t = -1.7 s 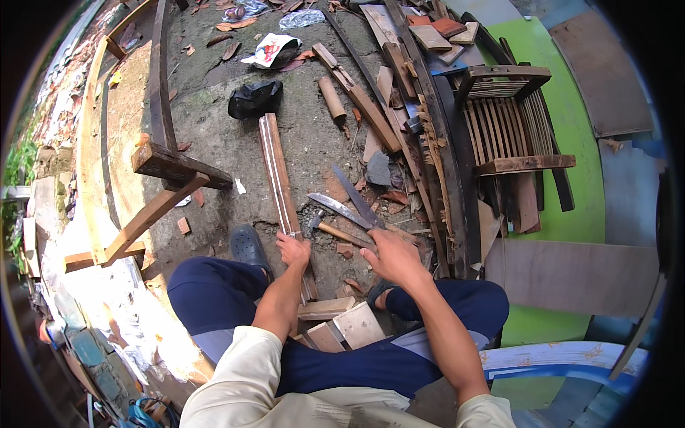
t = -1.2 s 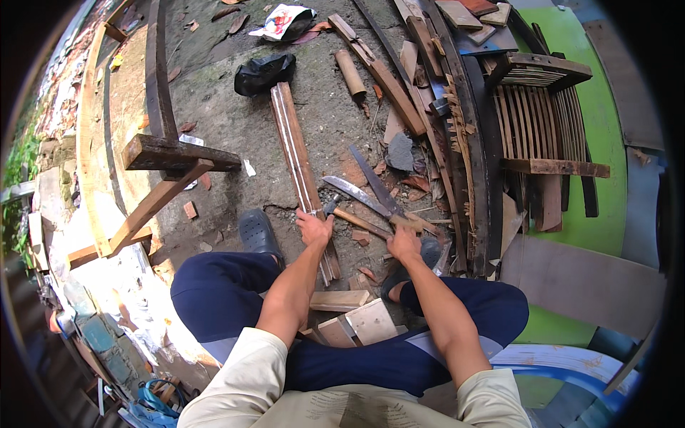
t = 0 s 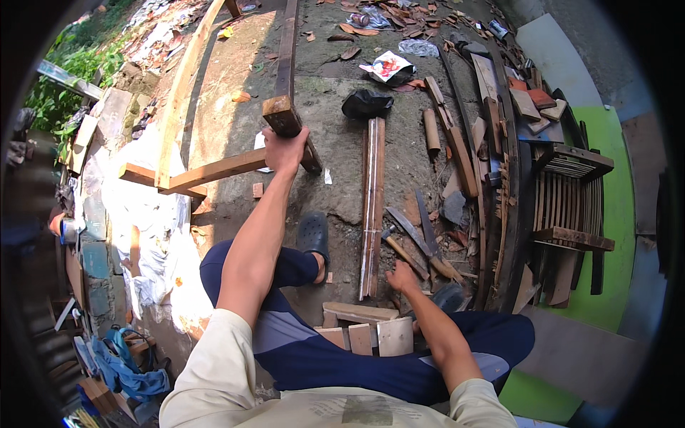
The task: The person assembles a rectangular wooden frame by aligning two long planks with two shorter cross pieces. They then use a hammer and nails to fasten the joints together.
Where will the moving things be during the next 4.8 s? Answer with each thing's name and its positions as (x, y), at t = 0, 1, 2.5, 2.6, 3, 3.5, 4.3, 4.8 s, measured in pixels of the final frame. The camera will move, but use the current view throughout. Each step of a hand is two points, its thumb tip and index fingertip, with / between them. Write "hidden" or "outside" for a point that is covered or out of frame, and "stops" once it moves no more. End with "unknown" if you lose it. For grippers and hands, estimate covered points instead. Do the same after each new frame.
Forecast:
wooden frame with legs and cross pieces: (180, 80) (182, 90) (178, 89) (178, 88) (179, 87) (193, 76) stops
long dark wooden plank: (288, 37) (303, 40) (297, 39) (297, 38) (295, 50) (289, 61) stops
left hand: (307, 129)/(274, 134) (279, 141)/(287, 140) (285, 147)/(286, 152) (285, 146)/(286, 151) (281, 148)/(282, 157) (305, 199)/(299, 202) (552, 24)/(506, 19) outside
right hand: (386, 274)/(395, 263) (348, 160)/(366, 134) (285, 125)/(300, 113) (286, 124)/(301, 113) (282, 130)/(301, 118) (307, 169)/(326, 153) (558, 40)/(537, 55) outside

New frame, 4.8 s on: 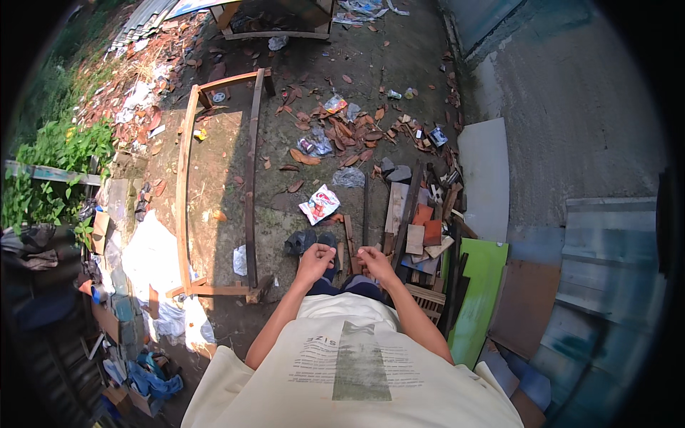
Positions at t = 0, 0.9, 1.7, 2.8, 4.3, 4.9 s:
wooden frame with legs and cross pieces: (183, 182) (183, 182) (183, 182) (230, 81) (247, 143) (246, 153)
long dark wooden plank: (252, 177) (252, 177) (252, 177) (262, 163) (319, 209) (322, 211)
left hand: (331, 245)/(331, 253) (345, 86)/(347, 95) (323, 64)/(328, 66) (260, 76)/(268, 84) (354, 119)/(355, 127) (355, 119)/(371, 133)
right hand: (359, 251)/(357, 251) (364, 78)/(362, 85) (323, 51)/(327, 54) (260, 77)/(265, 81) (355, 117)/(354, 120) (296, 90)/(284, 83)

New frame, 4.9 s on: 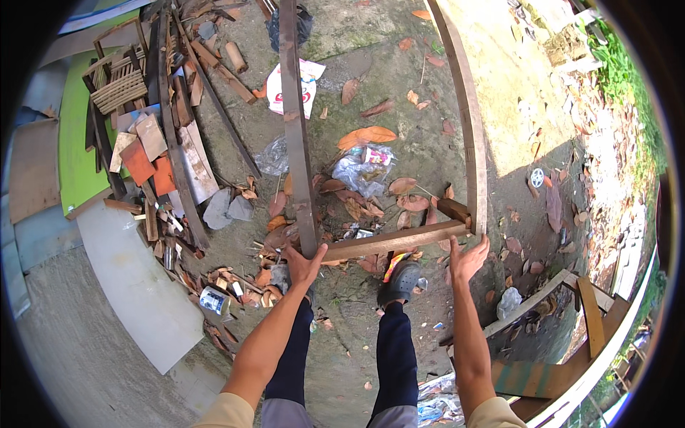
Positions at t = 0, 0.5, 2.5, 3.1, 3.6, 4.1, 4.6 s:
wooden frame with legs and cross pieces: (458, 64) (461, 73) (437, 78) (428, 84) (424, 105) (409, 124) (425, 140)
long dark wooden plank: (291, 86) (286, 83) (264, 131) (267, 124) (269, 132) (269, 108) (283, 115)
left hand: (324, 247)/(287, 240) (314, 246)/(285, 242) (277, 281)/(255, 274) (283, 285)/(256, 271) (288, 289)/(265, 271) (286, 281)/(262, 267) (284, 255)/(284, 247)
right hand: (454, 237)/(482, 235) (463, 217)/(475, 212) (424, 279)/(454, 269) (328, 301)/(349, 274) (322, 294)/(355, 273) (284, 255)/(309, 242) (258, 210)/(290, 193)

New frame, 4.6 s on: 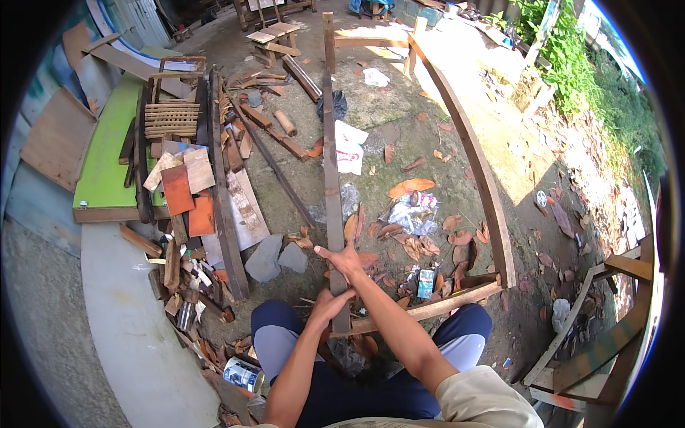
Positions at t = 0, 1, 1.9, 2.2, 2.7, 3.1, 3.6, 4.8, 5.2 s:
wooden frame with legs and cross pieces: (471, 144) (472, 152) (472, 152) (468, 156) (468, 156) (470, 167) (475, 172) (470, 165) (471, 163)
long dark wooden plank: (332, 171) (343, 169) (342, 170) (343, 171) (350, 178) (351, 196) (347, 186) stops
left hand: (355, 291)/(348, 290) (357, 287)/(347, 277) (353, 288)/(338, 281) (313, 310)/(324, 305) (311, 313)/(330, 311) (315, 311)/(330, 313) (314, 307)/(329, 310) (310, 303)/(328, 306) (311, 282)/(330, 288)
right hand: (318, 250)/(346, 239) (330, 237)/(353, 211) (333, 226)/(358, 199) (334, 231)/(359, 205) (339, 231)/(363, 209) (338, 228)/(358, 213) (347, 258)/(359, 261) (343, 274)/(367, 260) (343, 277)/(362, 264)

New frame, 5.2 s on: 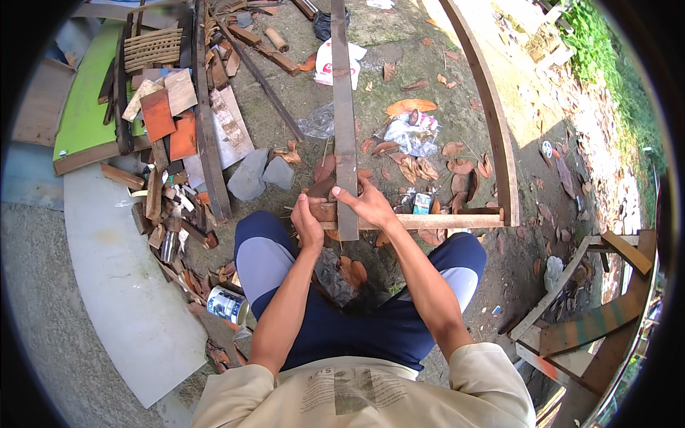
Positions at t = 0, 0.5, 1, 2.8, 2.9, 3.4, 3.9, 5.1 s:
wooden frame with legs and cross pieces: (485, 86) (490, 95) (499, 118) (500, 122) (500, 122) (495, 115) (479, 88) (480, 91)
long dark wooden plank: (342, 96) (339, 95) (343, 95) (339, 97) (341, 96) (341, 102) (343, 103) (333, 106)
left hand: (299, 196)/(319, 204) (306, 199)/(317, 206) (347, 246)/(328, 204) (340, 239)/(323, 212) (342, 236)/(325, 210) (348, 237)/(331, 211) (324, 221)/(317, 188) (303, 207)/(320, 190)
right hand: (334, 190)/(356, 180) (329, 189)/(355, 181) (353, 210)/(361, 210) (353, 240)/(351, 212) (354, 237)/(353, 209) (358, 240)/(359, 211) (355, 206)/(361, 206) (336, 199)/(345, 190)

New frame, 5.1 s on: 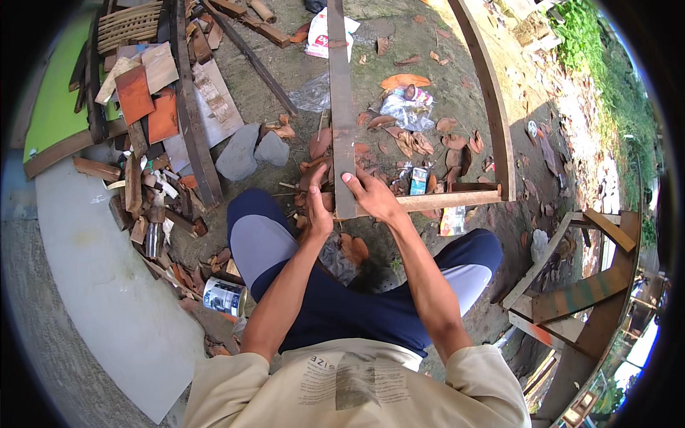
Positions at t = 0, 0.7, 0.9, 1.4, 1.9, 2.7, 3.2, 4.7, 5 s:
wooden frame with legs and cross pieces: (486, 73) (502, 106) (508, 119) (504, 125) (504, 119) (504, 120) (501, 92) (486, 62) (488, 64)
long dark wooden plank: (340, 77) (338, 78) (343, 73) (338, 73) (334, 79) (332, 84) (334, 77) (326, 65) (331, 63)
left hand: (309, 184)/(323, 166) (311, 184)/(317, 167) (347, 217)/(311, 173) (336, 220)/(310, 185) (335, 219)/(313, 187) (330, 222)/(312, 187) (341, 224)/(318, 179) (303, 163)/(327, 167) (314, 162)/(335, 168)
right hand: (346, 175)/(350, 165) (355, 191)/(352, 185) (355, 217)/(352, 188) (345, 219)/(346, 181) (351, 216)/(344, 182) (344, 221)/(342, 179) (349, 224)/(348, 185) (340, 206)/(340, 188) (341, 209)/(348, 184)

